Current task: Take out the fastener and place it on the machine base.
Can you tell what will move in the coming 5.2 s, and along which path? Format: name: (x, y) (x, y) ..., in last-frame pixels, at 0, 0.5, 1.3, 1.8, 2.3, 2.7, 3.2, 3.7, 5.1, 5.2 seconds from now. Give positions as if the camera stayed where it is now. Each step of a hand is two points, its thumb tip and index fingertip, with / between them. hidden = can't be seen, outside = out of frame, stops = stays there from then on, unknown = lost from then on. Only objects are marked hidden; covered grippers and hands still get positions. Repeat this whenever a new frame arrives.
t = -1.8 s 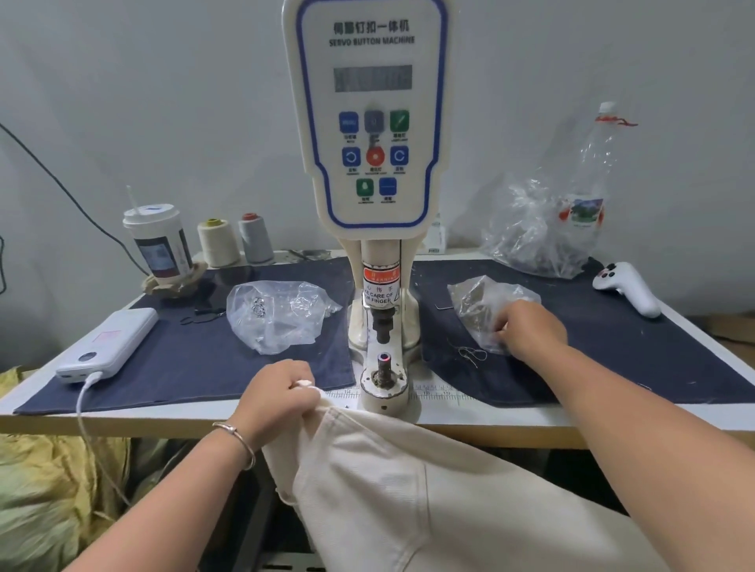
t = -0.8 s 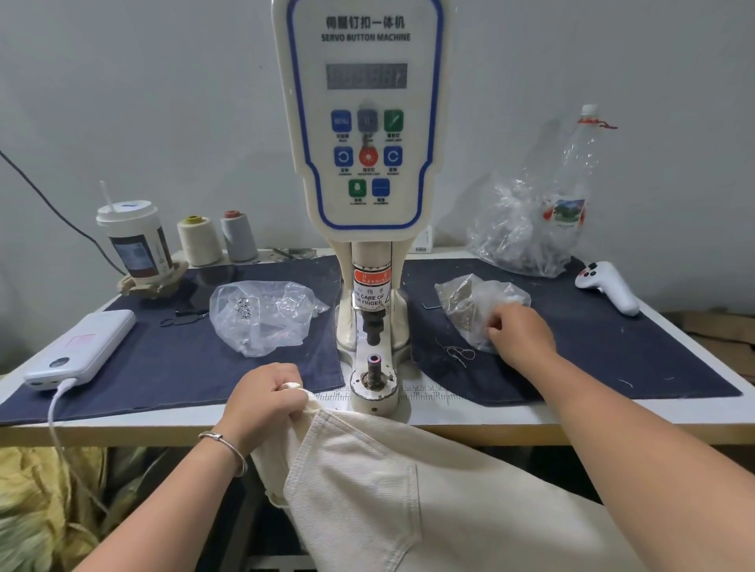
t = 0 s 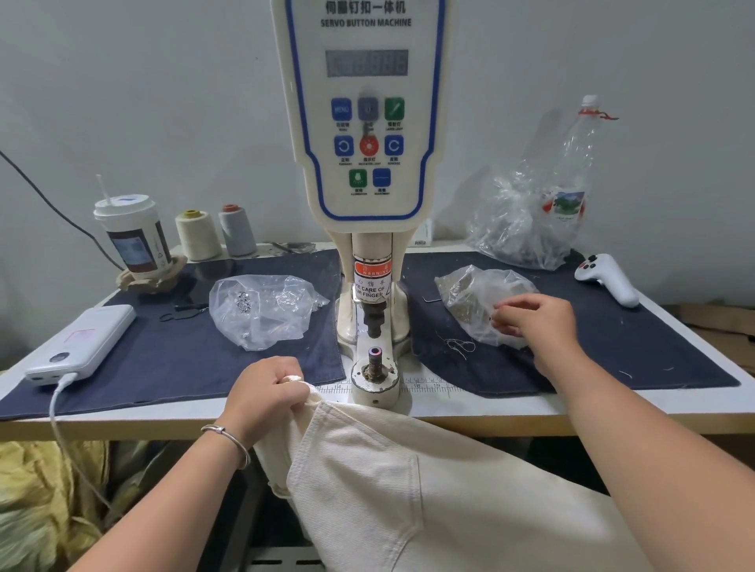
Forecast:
cream trousers: (427, 495) (411, 493) (403, 491) (404, 492) (383, 476) (329, 460) (286, 453) (279, 456) (344, 510) (349, 514)
small metal rivet cap: (494, 308) (414, 325) (377, 337) (375, 336) hidden hidden hidden hidden hidden hidden
left hand: (301, 395)/(289, 401) (300, 397)/(288, 402) (301, 397)/(291, 402) (300, 397)/(294, 401) (302, 397)/(290, 404) (297, 394)/(296, 397) (295, 385)/(298, 391) (294, 379)/(289, 391) unknown
right hand: (497, 319)/(495, 311) (419, 333)/(416, 325) (385, 343)/(394, 330) (391, 343)/(393, 325) (384, 353)/(377, 342) (263, 310)/(250, 302) (266, 298)/(266, 295) (269, 303)/(265, 302) (176, 319)/(183, 324) (205, 371)/(207, 370)

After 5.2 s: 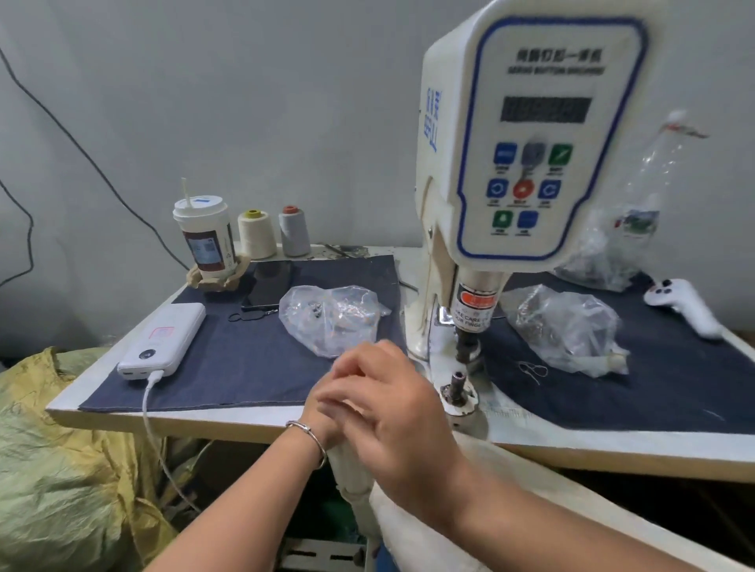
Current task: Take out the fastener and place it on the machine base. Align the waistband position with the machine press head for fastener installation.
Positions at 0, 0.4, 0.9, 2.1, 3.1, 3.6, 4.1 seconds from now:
cream trousers: (431, 537) (485, 515) (487, 514) (527, 551) outside (582, 543) (539, 506)
small silver rivet tack: hidden (492, 369) (465, 367) (466, 378) hidden hidden hidden
left hand: (379, 399)/(379, 400) (382, 412)/(362, 413) (380, 412)/(364, 416) (397, 431)/(380, 440) (491, 471)/(497, 486) (476, 440)/(491, 448) (440, 385)/(447, 402)
right hand: (321, 393)/(322, 393) (490, 373)/(493, 376) (459, 369)/(468, 367) (509, 422)/(521, 423) (591, 415)/(564, 418) (528, 366)/(526, 408) (498, 381)/(471, 385)

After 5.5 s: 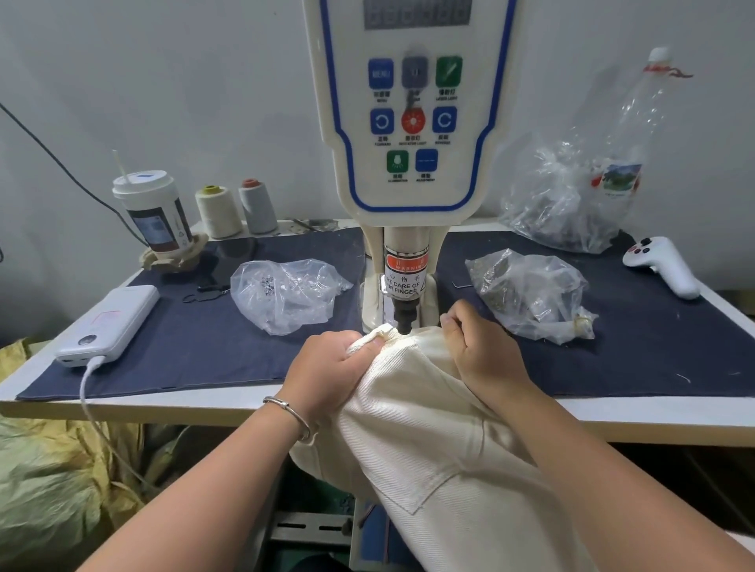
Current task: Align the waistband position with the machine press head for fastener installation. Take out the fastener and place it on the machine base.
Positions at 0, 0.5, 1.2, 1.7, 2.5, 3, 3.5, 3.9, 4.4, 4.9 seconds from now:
cream trousers: (448, 454) (450, 456) (442, 457) (443, 456) (445, 460) (468, 476) outside outside (516, 568) outside
small metal rivet cap: hidden hidden hidden hidden (408, 344) (419, 370) (386, 534) outside (294, 508) hidden
left hand: (380, 337)/(346, 367) (375, 342)/(343, 371) (369, 351)/(347, 366) (366, 357)/(348, 364) (366, 342)/(346, 363) (379, 361)/(364, 373) (436, 447)/(449, 404) (339, 527)/(405, 481) (344, 495)/(423, 432) (459, 510)/(445, 390)
right hand: (444, 313)/(451, 329) (440, 318)/(445, 334) (443, 320)/(448, 330) (446, 322)/(450, 334) (454, 308)/(455, 321) (447, 346)/(441, 359) (410, 435)/(409, 353) (573, 566)/(505, 494) (474, 338)/(471, 343) (562, 450)/(503, 426)

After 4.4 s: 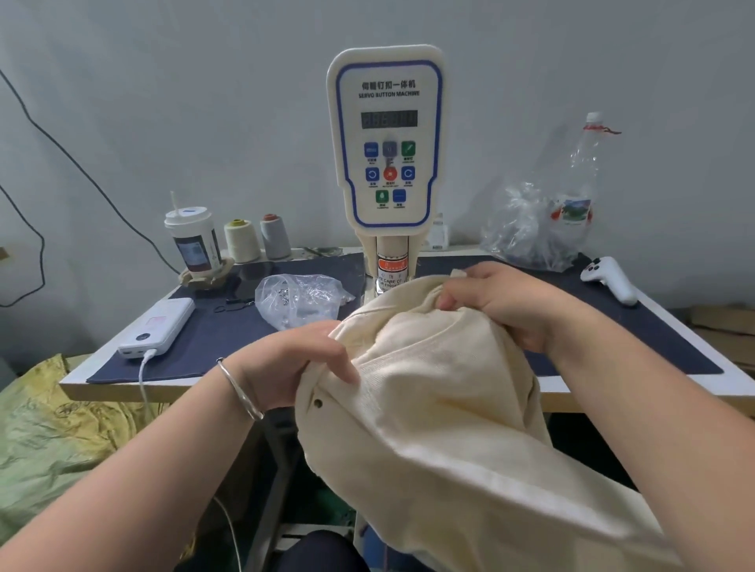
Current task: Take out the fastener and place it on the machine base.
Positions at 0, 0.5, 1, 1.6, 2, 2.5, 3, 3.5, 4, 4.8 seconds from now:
cream trousers: (454, 436) (477, 444) (506, 442) (577, 421) (526, 441) (461, 463) (421, 447) (413, 446) (407, 448) (402, 443)
left hand: (349, 380)/(397, 359) (407, 362)/(414, 340) (406, 379)/(428, 374) (449, 461)/(458, 420) (399, 409)/(421, 390) (387, 404)/(380, 406) (359, 362)/(338, 369) (350, 364)/(334, 371) stops
right hand: (432, 306)/(430, 308) (469, 348)/(440, 342) (546, 379)/(457, 305) (548, 260)/(543, 232) (543, 322)/(543, 315) (481, 395)/(473, 378) (507, 313)/(487, 310) (490, 314)/(487, 319) (498, 320)/(495, 324) (495, 318)/(494, 321)

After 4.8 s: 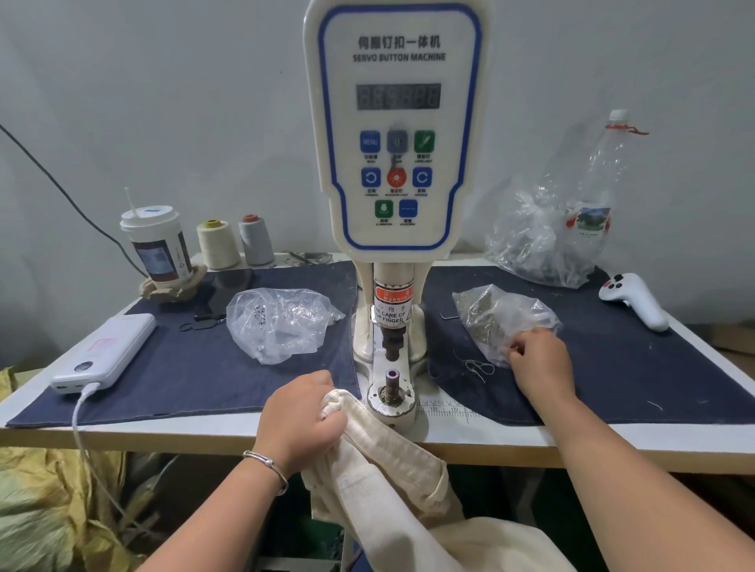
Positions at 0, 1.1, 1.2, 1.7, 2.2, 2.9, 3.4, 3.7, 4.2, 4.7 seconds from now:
cream trousers: (401, 513) (413, 521) stops
small metal rivet cap: hidden hidden hidden hidden hidden (493, 361) (494, 382) (500, 374) (492, 382) (494, 387)
right hand: (509, 346)/(507, 348) (524, 346)/(519, 347) (522, 350)/(526, 344) (516, 345)/(528, 336) (525, 348)/(524, 345) (494, 359)/(495, 361) (505, 385)/(492, 385) (499, 375)/(498, 369) (489, 379)/(492, 384) (491, 385)/(500, 389)

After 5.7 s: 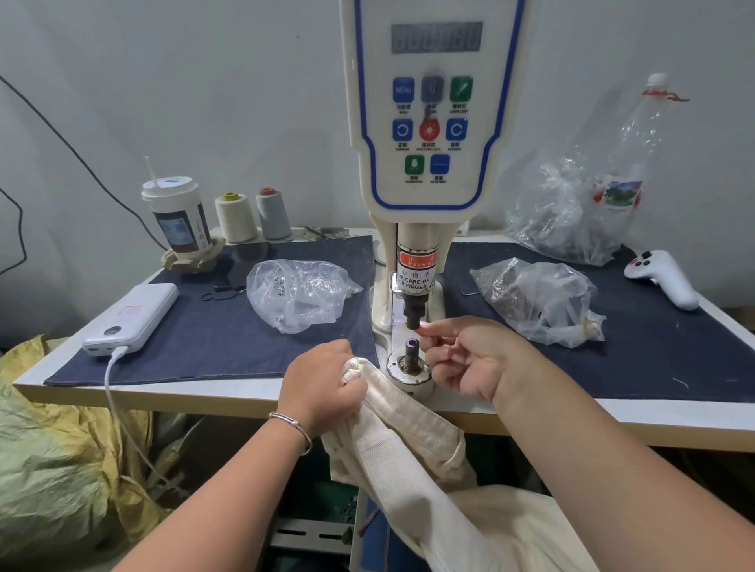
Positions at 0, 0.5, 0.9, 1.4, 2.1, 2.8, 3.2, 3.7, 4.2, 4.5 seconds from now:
cream trousers: (431, 486) (431, 487) (426, 488) (393, 474) (354, 463) (358, 467) (355, 463) (361, 472) (393, 489) (430, 489)
small silver rivet tack: hidden hidden hidden hidden hidden hidden hidden hidden (322, 391) (515, 335)
left hand: (353, 375)/(340, 381) (354, 374)/(341, 379) (355, 374)/(341, 383) (353, 370)/(338, 375) (348, 363)/(327, 370) (348, 361)/(336, 374) (346, 363)/(330, 371) (345, 359)/(331, 371) (357, 369)/(343, 378) (352, 368)/(338, 371)
right hand: (411, 333)/(424, 335) (420, 333)/(414, 337) (419, 356)/(408, 349) (295, 284)/(278, 282) (298, 287)/(293, 281) (302, 287)/(295, 282) (304, 287)/(297, 280) (299, 272)/(296, 269) (332, 384)/(329, 382) (517, 335)/(518, 339)

